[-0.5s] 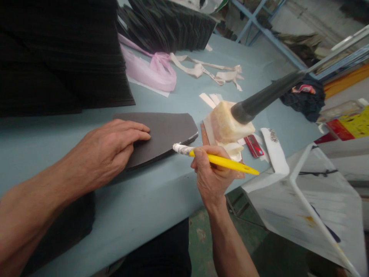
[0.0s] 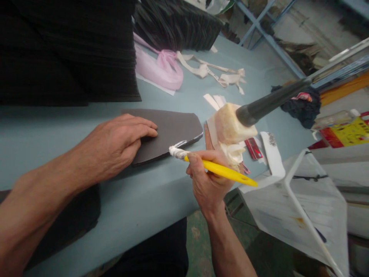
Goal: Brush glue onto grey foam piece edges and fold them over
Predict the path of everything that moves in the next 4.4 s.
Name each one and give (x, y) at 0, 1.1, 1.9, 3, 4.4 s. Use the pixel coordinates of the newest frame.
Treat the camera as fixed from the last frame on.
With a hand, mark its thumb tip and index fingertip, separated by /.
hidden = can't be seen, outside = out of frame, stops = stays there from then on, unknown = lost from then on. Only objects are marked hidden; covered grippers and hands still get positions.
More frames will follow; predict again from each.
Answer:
yellow-handled glue brush: (210, 165) (161, 205) (222, 160) (226, 149) (221, 102)
left hand: (139, 137)/(157, 139) (137, 139)/(158, 140) (144, 139)/(156, 140) (144, 141)/(154, 140) (151, 148)/(157, 143)
right hand: (193, 150)/(190, 158) (127, 186)/(134, 196) (208, 144)/(204, 153) (218, 134)/(213, 141) (207, 91)/(207, 106)

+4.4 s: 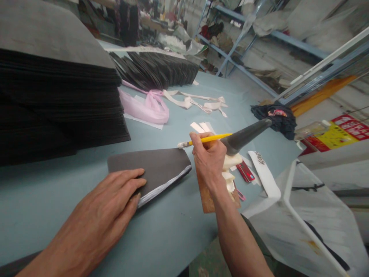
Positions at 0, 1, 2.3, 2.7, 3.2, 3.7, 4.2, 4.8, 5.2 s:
yellow-handled glue brush: (204, 140) (187, 142) (118, 146) (126, 145) (143, 139) (146, 137) (150, 138) (165, 136) (138, 136)
left hand: (140, 197)/(147, 186) (137, 194)/(148, 186) (144, 196)/(155, 184) (142, 197)/(153, 187) (141, 196)/(152, 189) (140, 196)/(151, 188) stops
right hand: (190, 132)/(192, 142) (172, 133)/(178, 147) (88, 140)/(112, 156) (99, 138)/(117, 153) (121, 130)/(133, 146) (123, 131)/(134, 145) (132, 133)/(139, 147) (146, 130)/(159, 149) (113, 127)/(131, 147)

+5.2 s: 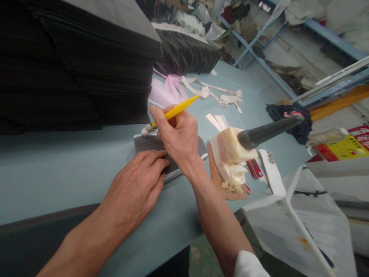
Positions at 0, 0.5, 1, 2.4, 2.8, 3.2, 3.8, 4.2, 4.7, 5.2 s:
yellow-handled glue brush: (168, 115) (199, 120) hidden (214, 122) (219, 125) (220, 122) (225, 124) (208, 119) (154, 113) (177, 117)
right hand: (149, 102)/(159, 126) (185, 113)/(189, 130) unknown

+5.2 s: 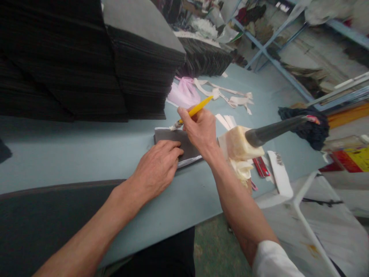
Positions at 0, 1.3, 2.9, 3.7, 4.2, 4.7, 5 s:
yellow-handled glue brush: (191, 113) (259, 175) (263, 204) hidden (126, 243) (136, 197) (141, 195)
tapered grey foam piece: (182, 145) (185, 144) (143, 167) outside outside (36, 215) (57, 213)
left hand: (176, 158)/(182, 155) (177, 169)/(178, 154) (87, 201)/(89, 193) unknown
right hand: (177, 106)/(184, 126) (252, 161)/(243, 172) (226, 193)/(236, 206) unknown

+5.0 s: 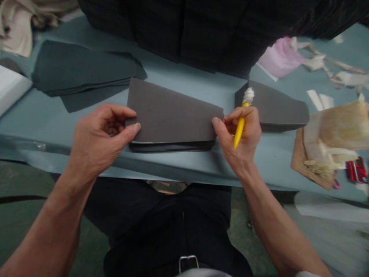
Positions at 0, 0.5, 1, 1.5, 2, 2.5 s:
yellow-handled glue brush: (243, 119) (243, 125) (238, 125) stops
tapered grey foam piece: (172, 115) (174, 122) stops
left hand: (140, 126)/(135, 116) (142, 129)/(139, 120) (141, 128)/(139, 122) stops
right hand: (213, 122)/(228, 123) (214, 124)/(230, 130) (211, 126)/(225, 129) (212, 125)/(226, 129) (213, 127)/(223, 127) (213, 127)/(222, 126)

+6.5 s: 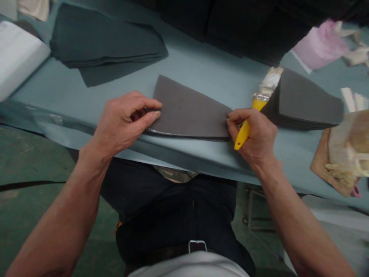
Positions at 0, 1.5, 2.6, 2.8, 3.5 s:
yellow-handled glue brush: (257, 109) (258, 108) (249, 114) (253, 114) (230, 120)
left hand: (159, 114)/(162, 111) (156, 110)/(164, 107) (153, 110)/(159, 109) (152, 107)/(155, 107) (183, 116)/(186, 114)
right hand: (230, 121)/(229, 122) (230, 122)/(230, 124) (230, 122)/(226, 123) (234, 122)/(229, 124) (216, 125)/(209, 129)

